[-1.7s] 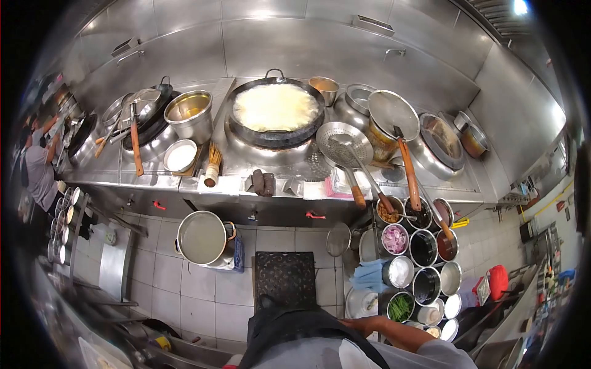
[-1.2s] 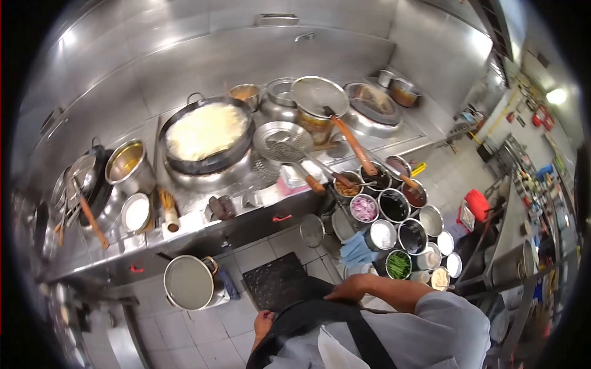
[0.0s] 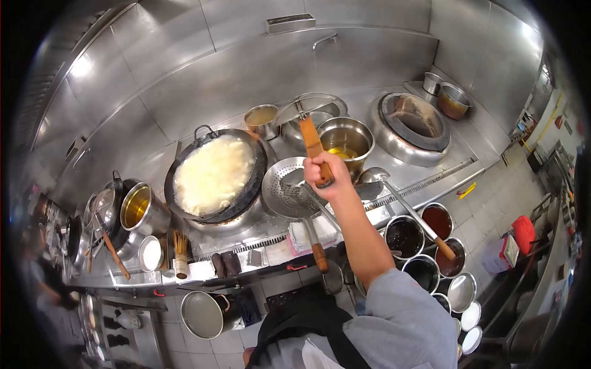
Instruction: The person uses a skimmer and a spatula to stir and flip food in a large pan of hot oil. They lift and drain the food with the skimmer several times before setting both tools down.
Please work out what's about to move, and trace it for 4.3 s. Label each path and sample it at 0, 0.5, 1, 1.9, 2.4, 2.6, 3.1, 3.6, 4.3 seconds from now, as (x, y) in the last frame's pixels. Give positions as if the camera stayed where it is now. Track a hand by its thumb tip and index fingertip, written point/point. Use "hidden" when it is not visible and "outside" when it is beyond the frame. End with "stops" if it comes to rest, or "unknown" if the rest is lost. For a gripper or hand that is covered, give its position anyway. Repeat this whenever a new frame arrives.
fine mesh strainer with wooden handle: (307, 111) (345, 132) (336, 132) stops
long-handled metal spatula: (320, 207) (320, 207) (324, 213) (316, 204) (291, 205) (296, 200) (337, 200) (378, 207) (311, 161)
perforated steel skimmer: (291, 194) (291, 194) (291, 194) (291, 194) (291, 194) (291, 194) (291, 194) (296, 192) (163, 164)
left hand: (248, 347)/(245, 346) (245, 332)/(242, 331) (245, 316)/(245, 317) (251, 343)/(250, 343) (241, 328)/(242, 328) (247, 337)/(248, 334) (307, 271)/(313, 272) (308, 240)/(309, 241) (160, 245)/(155, 231)
right hand: (315, 159)/(312, 154) (381, 227)/(387, 200) (345, 254)/(349, 237) (321, 252)/(316, 249) (296, 256)/(299, 254) (299, 258)/(301, 249) (333, 274)/(336, 263) (369, 279)/(371, 272) (350, 229)/(349, 208)

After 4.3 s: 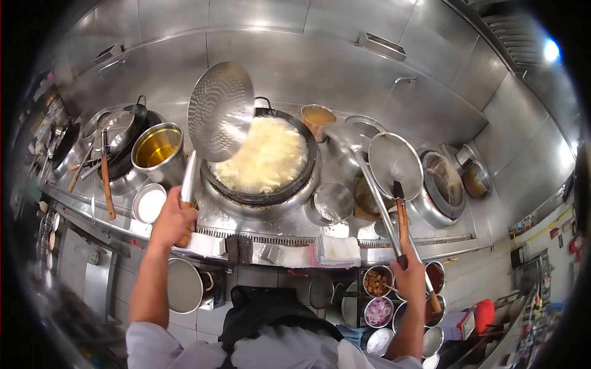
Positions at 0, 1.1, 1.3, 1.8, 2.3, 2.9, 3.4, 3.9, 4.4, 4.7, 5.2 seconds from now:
long-handled metal spatula: (374, 189) (292, 165) (298, 149) (331, 158) (313, 161) (329, 164) (338, 175) (352, 172) (348, 187) (327, 185) (308, 171)
perforated steel skimmer: (220, 118) (227, 116) (222, 108) (225, 126) (231, 124) (248, 120) (255, 131) (264, 135) (264, 136) (250, 128) (225, 131)
left hand: (195, 212)/(191, 191) (205, 177)/(203, 169) (198, 174)/(194, 162) (202, 197)/(198, 185) (205, 202)/(202, 186) (207, 202)/(204, 178) (222, 203)/(221, 185) (225, 210)/(223, 188) (224, 208)/(224, 189) (215, 205)/(213, 185) (194, 207)/(192, 189)
right hand: (396, 264)/(402, 246) (318, 190)/(313, 175) (331, 185)/(326, 167) (390, 190)/(379, 174) (358, 194)/(349, 179) (382, 201)/(371, 183) (382, 217)/(375, 197) (400, 214)/(394, 193) (398, 217)/(386, 199) (371, 221)/(365, 204) (351, 212)/(344, 193)

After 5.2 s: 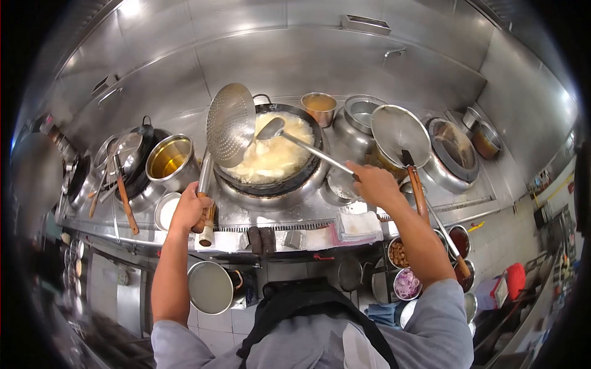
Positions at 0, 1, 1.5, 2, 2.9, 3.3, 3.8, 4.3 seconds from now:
long-handled metal spatula: (314, 152) (314, 158) (312, 155) (314, 172) (283, 154) (289, 155) (292, 158) (293, 163)
perforated steel skimmer: (230, 130) (228, 130) (224, 130) (226, 129) (214, 131) (211, 130) (218, 128) (223, 127)
left hand: (211, 201)/(207, 186) (209, 206)/(204, 190) (206, 202)/(202, 188) (210, 200)/(206, 187) (200, 200)/(196, 187) (200, 198)/(195, 186) (203, 193)/(198, 181) (203, 192)/(198, 177)
right hand: (361, 182)/(351, 165) (355, 193)/(349, 174) (354, 192)/(346, 172) (356, 203)/(348, 185) (323, 184)/(317, 166) (341, 179)/(328, 162) (339, 184)/(330, 167) (337, 191)/(328, 174)

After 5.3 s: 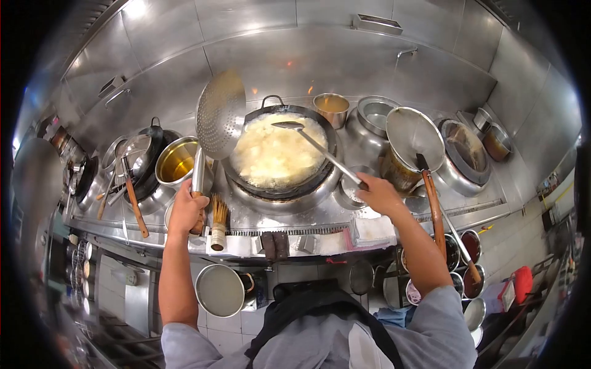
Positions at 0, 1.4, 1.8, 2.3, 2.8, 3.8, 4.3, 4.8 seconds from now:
long-handled metal spatula: (325, 153) (292, 145) (327, 140) (340, 145) (371, 134) (311, 140) (348, 134) (294, 160)
perforated steel skimmer: (220, 120) (217, 131) (234, 120) (257, 111) (228, 117) (217, 121) (228, 107) (254, 98)
left hand: (207, 198)/(202, 180) (221, 193)/(213, 183) (236, 184)/(229, 177) (255, 179)/(248, 170) (212, 172)/(205, 160) (224, 174)/(218, 168) (233, 168)/(225, 163) (243, 165)/(238, 154)
right hand: (360, 194)/(358, 179) (336, 165)/(325, 152) (376, 168)/(364, 151) (388, 174)/(378, 157) (419, 151)/(410, 141) (354, 165)/(345, 151) (376, 181)/(377, 161) (310, 215)/(308, 203)

